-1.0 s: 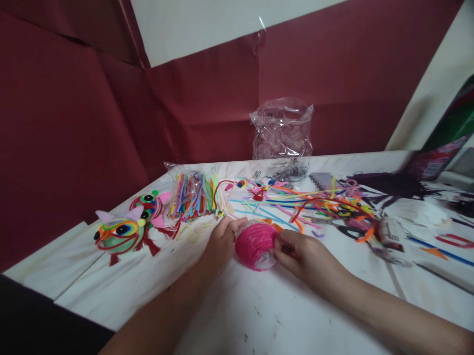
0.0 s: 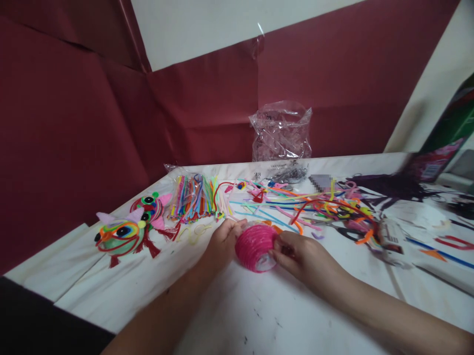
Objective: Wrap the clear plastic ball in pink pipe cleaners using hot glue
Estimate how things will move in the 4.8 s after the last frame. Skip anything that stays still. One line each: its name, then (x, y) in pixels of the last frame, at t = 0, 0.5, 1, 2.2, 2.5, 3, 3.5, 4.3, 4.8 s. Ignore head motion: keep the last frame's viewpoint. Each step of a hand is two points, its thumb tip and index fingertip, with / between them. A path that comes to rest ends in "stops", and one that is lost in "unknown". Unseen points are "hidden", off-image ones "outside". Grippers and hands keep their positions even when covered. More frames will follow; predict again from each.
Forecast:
left hand: (245, 225)/(241, 234) (261, 249)/(248, 227) (257, 244)/(245, 226) (259, 250)/(246, 224) (256, 248)/(244, 222) (255, 247)/(245, 223) (256, 245)/(245, 223) (260, 249)/(248, 229) (256, 242)/(249, 226)
right hand: (275, 250)/(284, 259) (275, 249)/(284, 258) (274, 247)/(280, 256) (273, 248)/(281, 257) (273, 247)/(279, 256) (274, 242)/(281, 256) (274, 243)/(277, 248) (275, 245)/(282, 254) (278, 242)/(280, 250)

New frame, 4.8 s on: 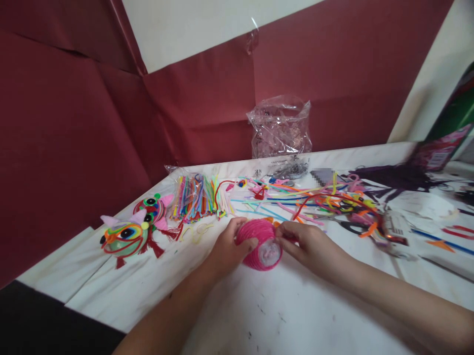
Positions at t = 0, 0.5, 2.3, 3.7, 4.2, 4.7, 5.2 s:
clear plastic ball wrapped in pink pipe cleaners: (259, 244) (259, 246) (238, 224) (239, 221) (240, 222) (233, 222) (249, 231)
white hot glue gun: (396, 231) (396, 231) hidden hidden (393, 251) (360, 246) (327, 240)
left hand: (256, 239)/(249, 223) (261, 244)/(248, 227) (233, 215)/(233, 208) (232, 212)/(232, 206) (231, 213)/(232, 206) (229, 213)/(229, 207) (245, 227)/(235, 216)

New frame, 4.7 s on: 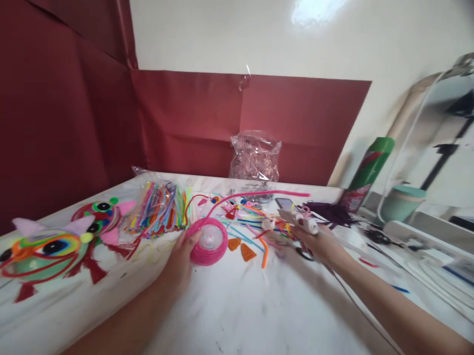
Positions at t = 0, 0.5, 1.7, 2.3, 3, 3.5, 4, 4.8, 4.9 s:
clear plastic ball wrapped in pink pipe cleaners: (207, 242) (221, 253) (228, 255) stops
white hot glue gun: (318, 273) (294, 267) (288, 277) (288, 272) (290, 272) (289, 273) (290, 272) stops
left hand: (204, 232)/(204, 225) (218, 249)/(208, 235) (229, 255)/(216, 237) stops

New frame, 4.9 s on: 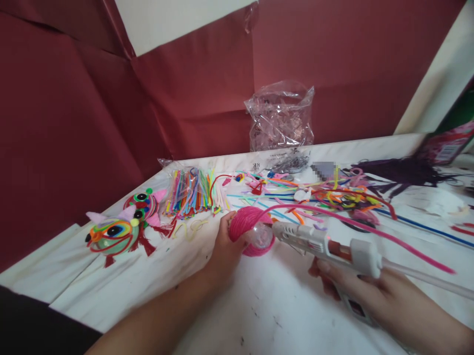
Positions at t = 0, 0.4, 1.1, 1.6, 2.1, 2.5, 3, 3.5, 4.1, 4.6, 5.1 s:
white hot glue gun: (330, 248) (331, 248) (331, 247) (330, 251) (326, 253) (321, 256) (324, 255) (325, 255) stops
right hand: (320, 259)/(324, 285) (325, 260)/(327, 285) (324, 260)/(327, 283) (321, 262)/(327, 287) (314, 264)/(317, 284) (310, 268)/(314, 287) (315, 264)/(320, 286) (316, 265)/(319, 284) (319, 263)/(322, 282) stops

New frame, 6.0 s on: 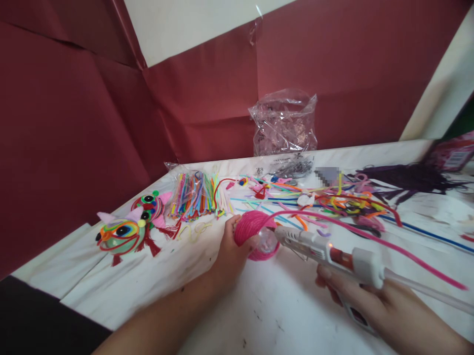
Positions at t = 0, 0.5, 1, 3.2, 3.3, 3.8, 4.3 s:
clear plastic ball wrapped in pink pipe cleaners: (257, 236) (256, 235) (255, 233) (232, 218) (234, 218) (239, 221) (247, 231)
white hot glue gun: (331, 253) (333, 253) (332, 253) outside outside (451, 234) (439, 237)
left hand: (258, 235)/(242, 217) (257, 235)/(242, 218) (255, 232)/(240, 217) (228, 210)/(223, 207) (230, 211)/(225, 208) (235, 213)/(228, 206) (246, 229)/(233, 215)
right hand: (323, 265)/(324, 284) (327, 264)/(325, 283) (327, 263)/(326, 287) outside outside (456, 250)/(468, 252) (354, 271)/(337, 265)

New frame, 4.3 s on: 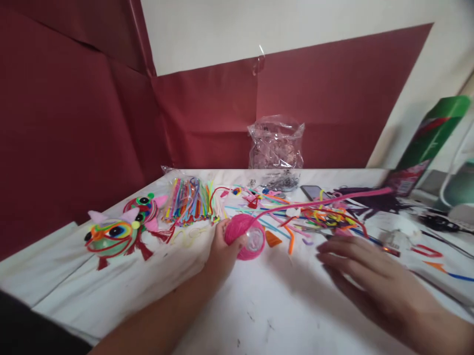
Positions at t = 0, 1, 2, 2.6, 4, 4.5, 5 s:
left hand: (245, 235)/(233, 222) (256, 250)/(239, 225) (256, 249)/(239, 224) (254, 246)/(235, 226) (256, 248)/(235, 224) (257, 250)/(236, 223) (258, 251)/(237, 224)
right hand: (337, 270)/(324, 265) (269, 242)/(270, 247) (269, 243)/(271, 251) (269, 245)/(269, 253) (268, 248)/(268, 255) stops

